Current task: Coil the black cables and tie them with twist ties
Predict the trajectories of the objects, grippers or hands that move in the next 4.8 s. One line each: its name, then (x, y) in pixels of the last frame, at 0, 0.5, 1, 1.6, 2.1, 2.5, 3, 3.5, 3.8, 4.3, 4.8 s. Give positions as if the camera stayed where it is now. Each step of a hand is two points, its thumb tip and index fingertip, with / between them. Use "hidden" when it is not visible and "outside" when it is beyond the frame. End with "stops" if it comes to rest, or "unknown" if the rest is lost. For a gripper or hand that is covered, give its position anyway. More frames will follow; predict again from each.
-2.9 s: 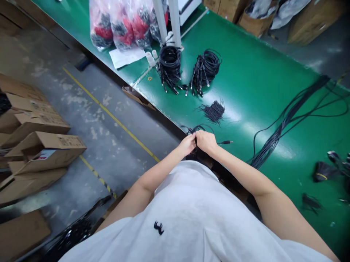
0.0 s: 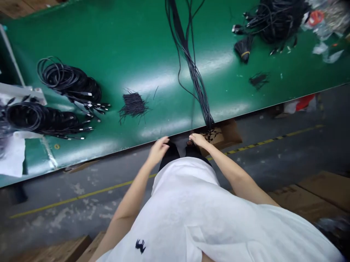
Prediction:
black USB cable: (192, 120) (221, 121) (162, 163) (171, 180) (158, 177) (134, 195) (169, 178) (144, 182) (151, 190) (164, 207) (132, 214)
left hand: (166, 143)/(164, 136) (177, 160)/(178, 164) (152, 185)/(158, 186) (160, 186)/(164, 181) (135, 197)/(145, 199) (106, 226)/(114, 212) (167, 183)/(174, 185) (124, 197)/(124, 193) (132, 203)/(137, 204) (160, 233)/(171, 226) (114, 219)/(118, 213)

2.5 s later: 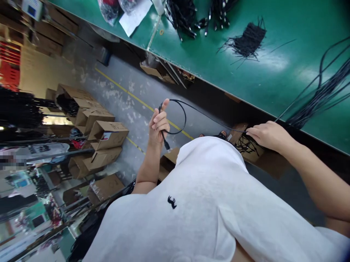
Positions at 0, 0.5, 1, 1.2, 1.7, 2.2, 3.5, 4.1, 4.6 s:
black USB cable: (178, 113) (221, 126) (198, 110) (193, 122) (189, 141) (173, 119) (188, 129) (219, 133) (184, 115)
left hand: (154, 108)/(165, 106) (222, 125)/(221, 134) (180, 103)/(187, 98) (178, 113)/(185, 116) (182, 148)/(186, 155) (164, 109)/(170, 107) (165, 113)/(178, 115) (215, 141)/(215, 151) (195, 113)/(200, 112)
right hand: (246, 134)/(250, 136) (237, 120)/(234, 123) (276, 133)/(272, 138) (300, 119)/(293, 121) (302, 107)/(293, 109) unknown

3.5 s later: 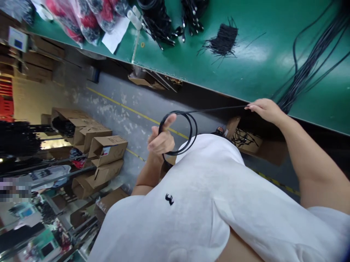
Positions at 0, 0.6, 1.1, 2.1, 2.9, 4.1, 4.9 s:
black USB cable: (180, 131) (208, 130) (174, 118) (202, 130) (177, 126) (198, 147) (195, 138)
left hand: (155, 119)/(168, 119) (203, 138)/(207, 147) (182, 115)/(189, 113) (207, 139)/(210, 143) (179, 126)/(181, 112) (201, 144)/(207, 151) (194, 139)/(195, 141)
right hand: (245, 110)/(245, 114) (224, 118)/(224, 123) (221, 146)/(225, 146) (212, 132)/(217, 134) (226, 136)/(225, 137) (199, 133)/(199, 135) (202, 131)/(200, 131)

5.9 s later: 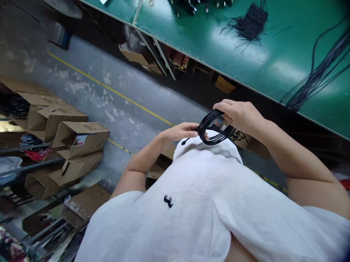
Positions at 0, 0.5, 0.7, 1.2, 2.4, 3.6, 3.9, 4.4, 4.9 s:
black USB cable: (214, 128) (214, 135) (215, 136) (212, 134) (208, 113) (200, 120) (203, 102) (216, 68) (223, 84)
black twist tie: (283, 31) (283, 31) (283, 31) (283, 31) (283, 31) (283, 31) (277, 35) (262, 75) (227, 62)
left hand: (199, 133)/(207, 134) (205, 132)/(216, 130) (205, 134)/(215, 130) (209, 124)/(215, 135) (190, 94)/(191, 117) (201, 107)/(202, 121) (201, 97)/(200, 110) (220, 67)/(216, 82) (226, 76)/(220, 80)
right hand: (222, 111)/(213, 109) (219, 116)/(213, 116) (216, 117)/(212, 118) (221, 124)/(217, 111) unknown

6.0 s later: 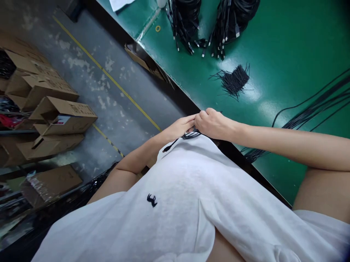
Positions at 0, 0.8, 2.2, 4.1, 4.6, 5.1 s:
black USB cable: (189, 135) (195, 106) (207, 108) hidden hidden hidden
black USB cable: hidden hidden hidden (243, 139) (266, 167) (186, 128)
left hand: (200, 119)/(200, 123) (201, 111)/(199, 111) (208, 108)/(209, 112) (200, 121)/(202, 119) (200, 142)/(197, 144) (159, 128)/(161, 131)
right hand: (196, 123)/(199, 127) (203, 107)/(202, 108) (213, 106)/(208, 111) (231, 140)/(222, 146) unknown

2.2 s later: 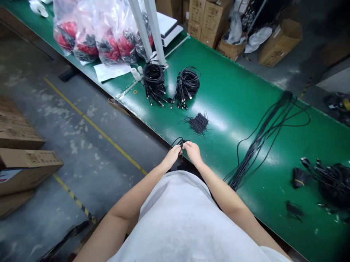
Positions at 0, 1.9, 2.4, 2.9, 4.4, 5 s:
black USB cable: hidden (221, 171) (249, 199) (164, 167) (149, 179) (159, 190)
left hand: (181, 147)/(183, 150) (177, 158)/(180, 156) (181, 180)/(178, 183) (134, 173)/(137, 175) (147, 173)/(153, 167) (154, 178)/(160, 190)
right hand: (185, 144)/(182, 149) (211, 173)/(204, 180) unknown

